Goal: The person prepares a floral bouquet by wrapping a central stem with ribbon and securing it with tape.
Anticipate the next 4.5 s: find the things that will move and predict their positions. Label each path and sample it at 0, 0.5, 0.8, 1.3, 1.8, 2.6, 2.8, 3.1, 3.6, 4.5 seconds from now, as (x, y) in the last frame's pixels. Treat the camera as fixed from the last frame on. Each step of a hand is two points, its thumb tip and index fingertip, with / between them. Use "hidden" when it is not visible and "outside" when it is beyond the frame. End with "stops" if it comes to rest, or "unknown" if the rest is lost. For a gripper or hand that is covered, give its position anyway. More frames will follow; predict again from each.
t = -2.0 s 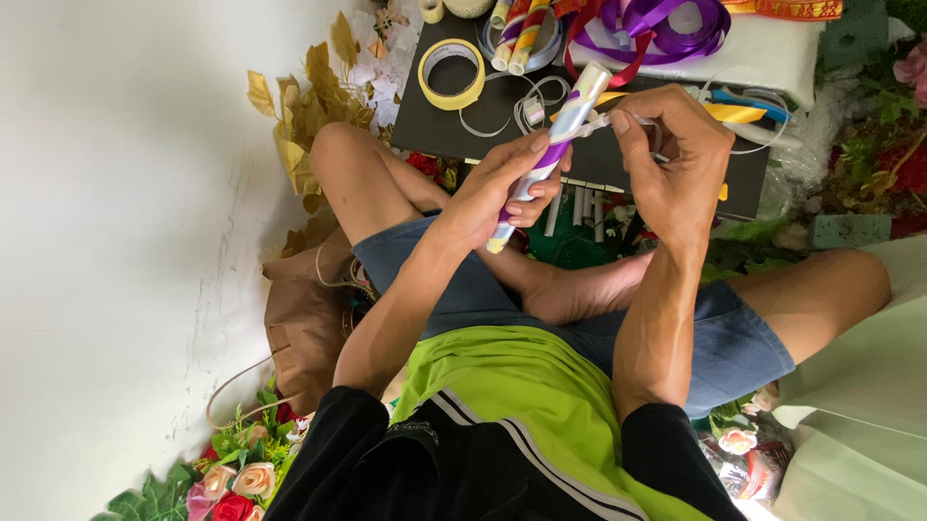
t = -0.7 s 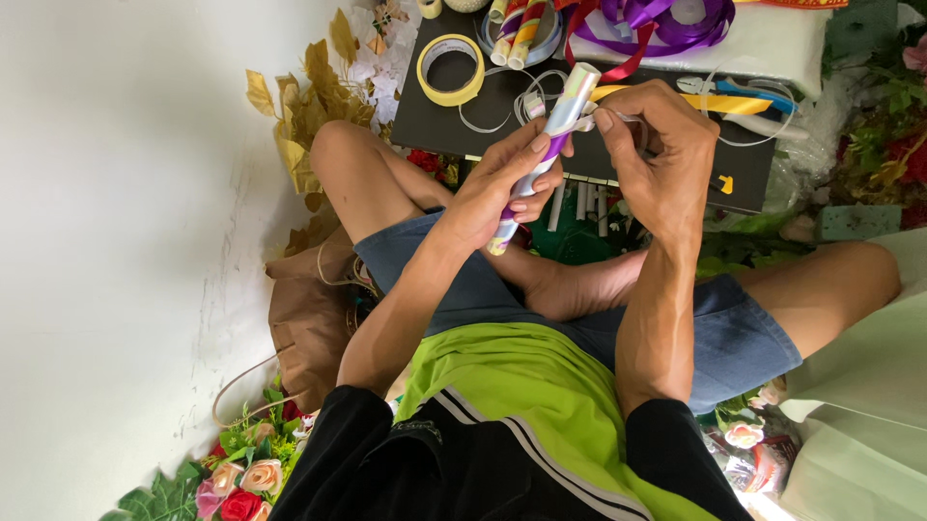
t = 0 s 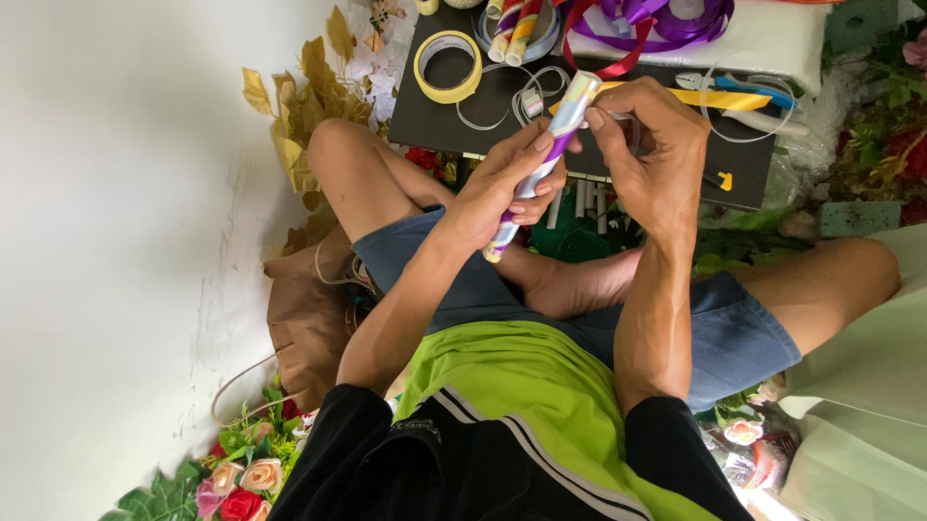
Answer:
purple and white ribbon-wrapped stem: (542, 165) (537, 169) (532, 169) (526, 181) (525, 178) (524, 182) (523, 182) (525, 188) stops
left hand: (553, 136)/(574, 158) (548, 135)/(570, 156) (550, 136)/(572, 150) (544, 136)/(569, 151) (543, 134)/(563, 142) (544, 134)/(567, 152) (547, 135)/(567, 152) (547, 138)/(570, 150) (550, 132)/(562, 158) (548, 141)/(563, 158)

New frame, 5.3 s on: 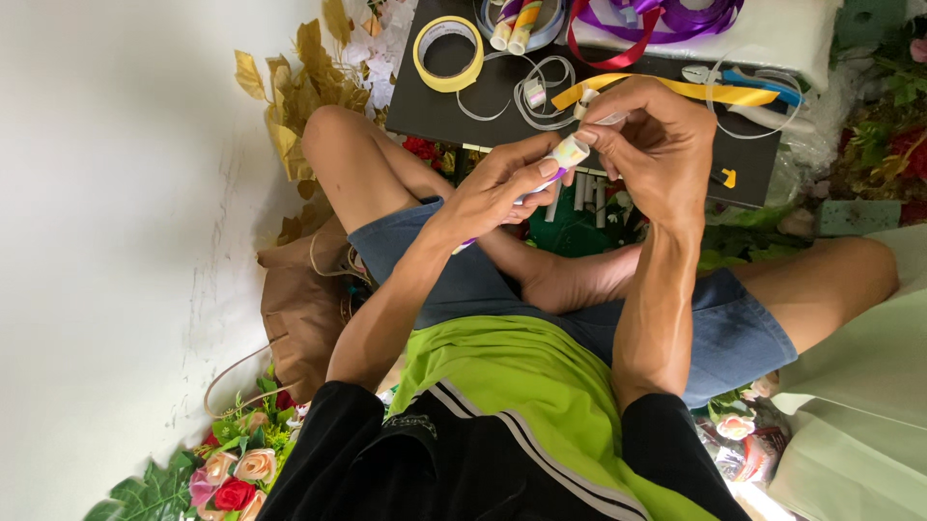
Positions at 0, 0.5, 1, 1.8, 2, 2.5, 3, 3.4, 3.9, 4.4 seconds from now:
purple and white ribbon-wrapped stem: (519, 194) (517, 197) (525, 211) (459, 195) (467, 204) (467, 211) (483, 229) (487, 228) (493, 229) (493, 223)
left hand: (559, 162)/(564, 187) (557, 159)/(562, 185) (563, 171)/(574, 136) (476, 144)/(484, 122) (480, 145)/(491, 127) (489, 158)/(507, 138) (520, 178)/(539, 151) (525, 178)/(545, 153) (527, 171)/(550, 154) (525, 164)/(546, 149)
right hand: (577, 120)/(588, 117) (582, 129)/(590, 120) (574, 126)/(570, 111) (629, 167)/(633, 146) (617, 186)/(618, 168) (628, 165)/(622, 170) (542, 188)/(536, 180) (551, 184)/(535, 175) (563, 176)/(544, 171) (573, 171)/(581, 151)

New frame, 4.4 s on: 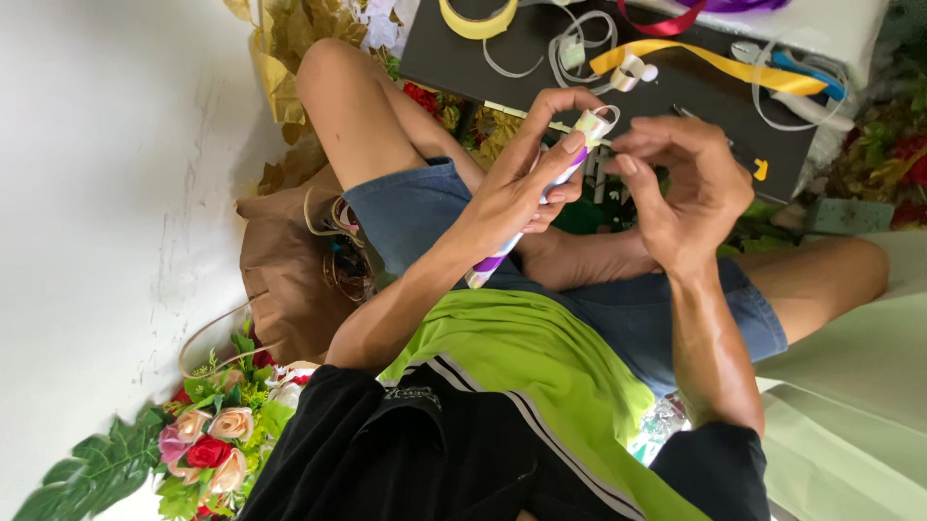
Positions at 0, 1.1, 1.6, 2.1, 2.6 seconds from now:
purple and white ribbon-wrapped stem: (536, 200) (535, 223) (552, 153) outside hidden
left hand: (588, 137)/(605, 121) (575, 171)/(596, 146) (531, 86)/(579, 76) (456, 132)/(447, 140) (401, 99)/(381, 79)
right hand: (627, 148)/(639, 126) (620, 154)/(617, 157) (558, 218)/(539, 224) outside (550, 110)/(583, 90)

